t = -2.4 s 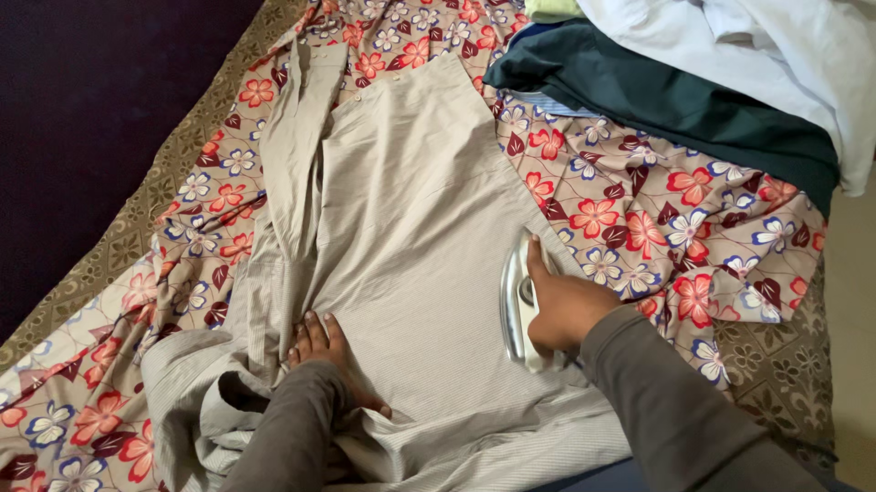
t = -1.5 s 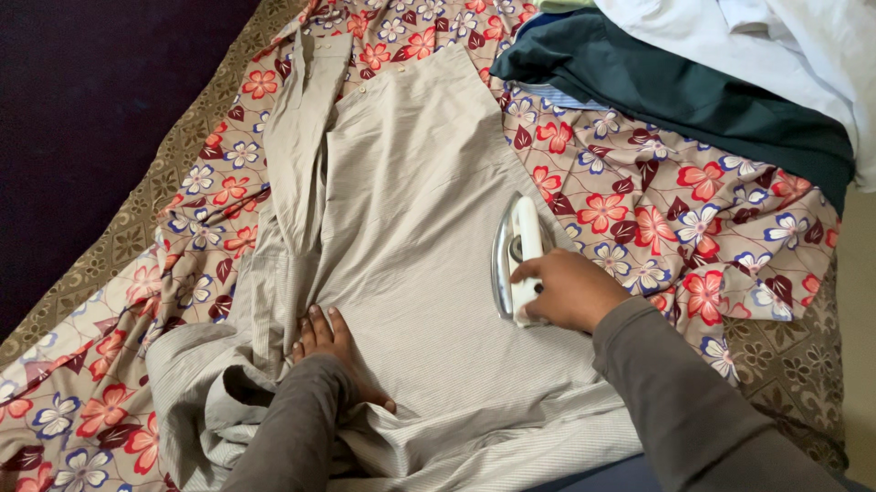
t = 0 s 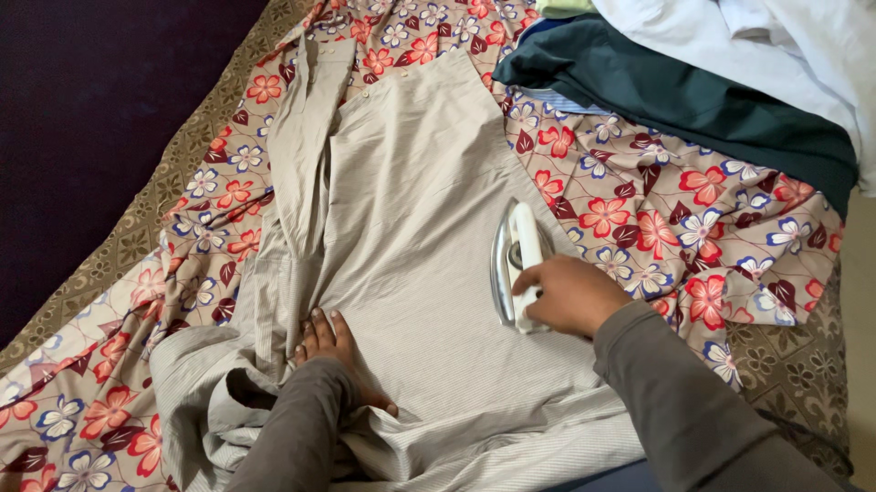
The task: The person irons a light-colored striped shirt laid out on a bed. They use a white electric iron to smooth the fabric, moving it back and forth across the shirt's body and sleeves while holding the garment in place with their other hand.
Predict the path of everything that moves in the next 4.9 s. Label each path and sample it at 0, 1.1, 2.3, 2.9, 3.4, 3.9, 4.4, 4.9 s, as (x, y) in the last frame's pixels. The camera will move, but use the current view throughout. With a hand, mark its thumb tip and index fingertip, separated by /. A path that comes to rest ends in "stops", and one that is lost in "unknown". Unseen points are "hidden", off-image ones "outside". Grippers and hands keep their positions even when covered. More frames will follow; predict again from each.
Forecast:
white electric iron: (523, 267) (517, 251) (441, 323) (453, 319) (440, 304) (405, 346) (401, 283) (387, 309)
left hand: (388, 404)/(332, 308) (386, 403)/(333, 309) (387, 396)/(342, 317) (479, 356)/(442, 320) (444, 331)/(425, 299) (389, 372)/(378, 353) (373, 305)/(379, 258) (350, 329)/(353, 292)
right hand: (536, 314)/(519, 294) (515, 281)/(516, 251) (452, 399)/(433, 315) (533, 439)/(530, 349) (554, 424)/(547, 347) (554, 445)/(542, 361) (562, 421)/(546, 403) (569, 382)/(546, 372)

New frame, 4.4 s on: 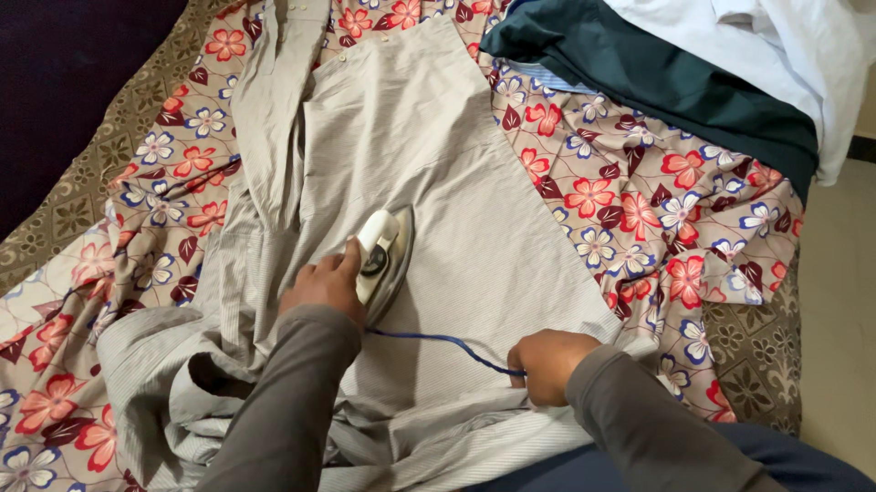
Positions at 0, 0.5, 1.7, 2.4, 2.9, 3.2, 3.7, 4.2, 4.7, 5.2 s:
white electric iron: (376, 267) (362, 294) (365, 292) (375, 281) (425, 296) (456, 325) (439, 296) (389, 283) (391, 324) (412, 303)
left hand: (346, 289)/(352, 239) (322, 315)/(324, 275) (326, 314)/(325, 280) (332, 292)/(342, 268) (381, 311)/(402, 276) (410, 335)/(440, 308) (410, 310)/(402, 253) (383, 301)/(334, 242) (389, 366)/(356, 330) (396, 339)/(391, 268)
right hand: (539, 404)/(522, 387) (546, 365)/(522, 356) (529, 357)/(506, 350) (528, 362)/(506, 353) (528, 381)/(510, 367) (540, 378)/(510, 368) (539, 382)/(511, 367) (538, 385)/(511, 369) (538, 396)/(512, 369) (537, 393)/(512, 370)

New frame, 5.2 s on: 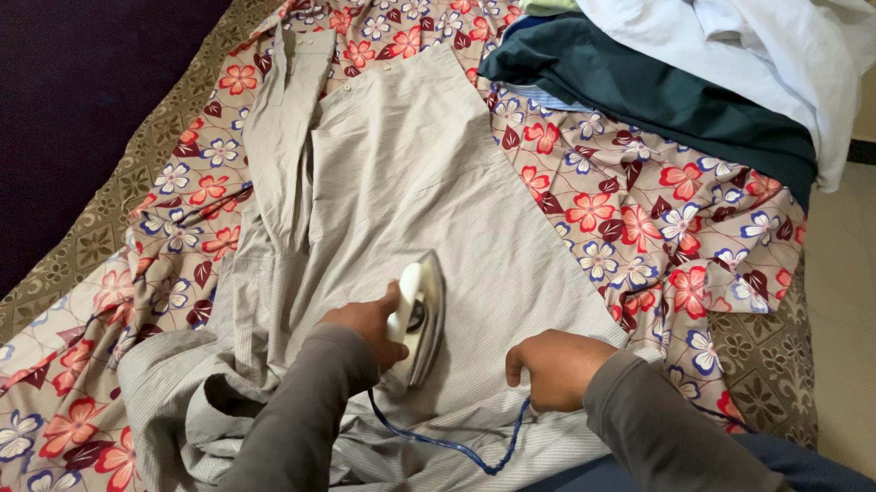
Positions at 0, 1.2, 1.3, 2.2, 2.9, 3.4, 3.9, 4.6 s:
white electric iron: (416, 317) (487, 307) (489, 310) (490, 304) (513, 297) (509, 289) (514, 250) (531, 293)
left hand: (401, 354)/(396, 284) (476, 360)/(488, 292) (463, 353)/(462, 295) (358, 257)/(317, 236) (411, 420)/(328, 325) (417, 413)/(331, 323) (417, 416)/(333, 324) (413, 420)/(329, 323)
right hand: (542, 406)/(517, 382) (502, 338)/(501, 287) (506, 339)/(499, 279) (502, 337)/(488, 321) (500, 354)/(506, 297) (515, 357)/(506, 284) (535, 279)/(525, 234) (562, 338)/(522, 308)

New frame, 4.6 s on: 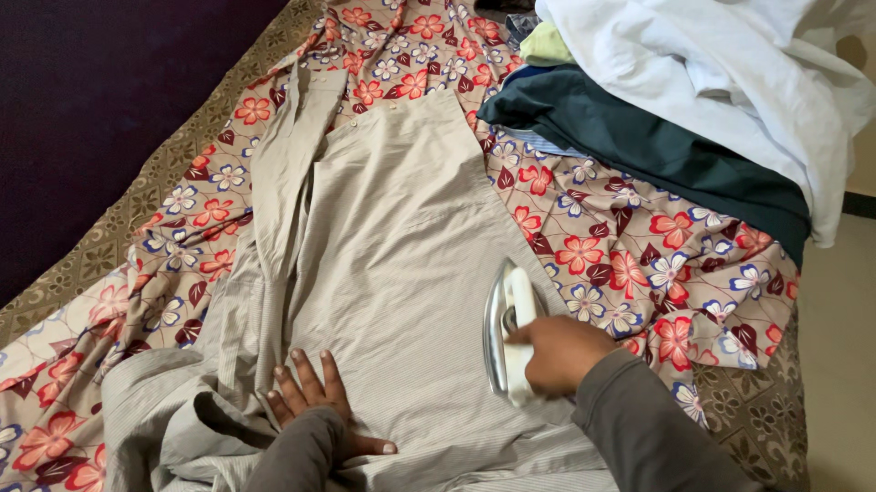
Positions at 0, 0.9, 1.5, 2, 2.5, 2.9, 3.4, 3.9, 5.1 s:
white electric iron: (516, 331) (509, 332) (502, 349) (497, 331) (499, 303) (494, 316) (479, 372) (477, 386) (472, 328)
right hand: (544, 378)/(507, 345) (529, 389)/(524, 366) (545, 421)/(508, 387) (528, 380)/(497, 342) (531, 328)/(520, 277) (527, 342)/(510, 290) (533, 353)/(488, 348) (520, 356)/(488, 347) (503, 367)/(495, 306)

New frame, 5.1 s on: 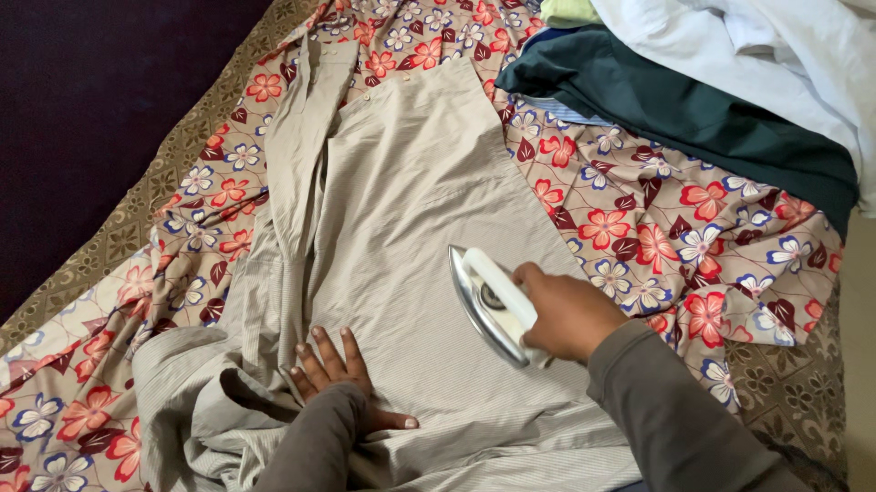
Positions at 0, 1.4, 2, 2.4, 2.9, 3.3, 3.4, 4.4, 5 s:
white electric iron: (495, 303) (468, 280) (451, 303) (440, 327) (446, 306) (457, 296) (465, 285) (508, 249) (506, 259)
right hand: (528, 343)/(519, 281) (512, 323)/(476, 307) (507, 336)/(485, 342) (505, 350)/(475, 355) (477, 353)/(438, 327) (463, 351)/(447, 313) (468, 339)/(453, 306) (513, 290)/(500, 254) (504, 321)/(505, 274)

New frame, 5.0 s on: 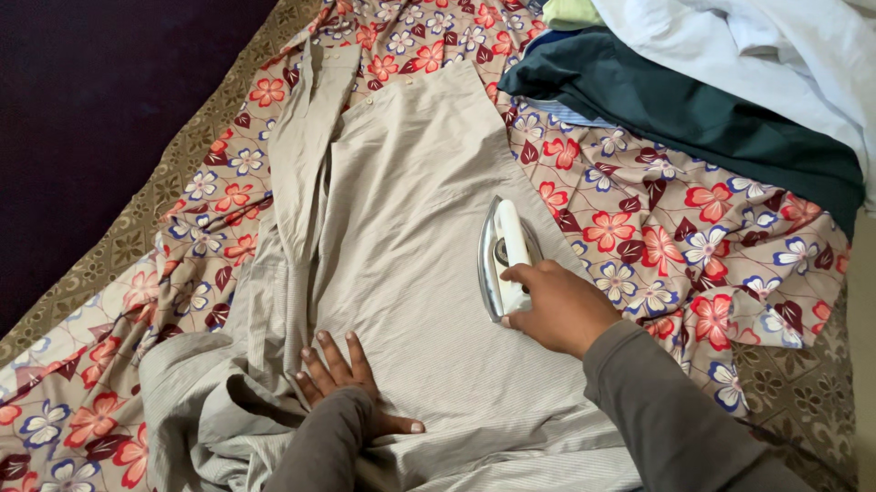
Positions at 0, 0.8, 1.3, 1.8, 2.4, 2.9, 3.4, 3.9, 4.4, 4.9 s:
white electric iron: (508, 260) (513, 311) (513, 340) (517, 352) stops
right hand: (507, 322)/(507, 276) (513, 357)/(524, 347) (548, 430)/(531, 391) (561, 430)/(534, 406) stops

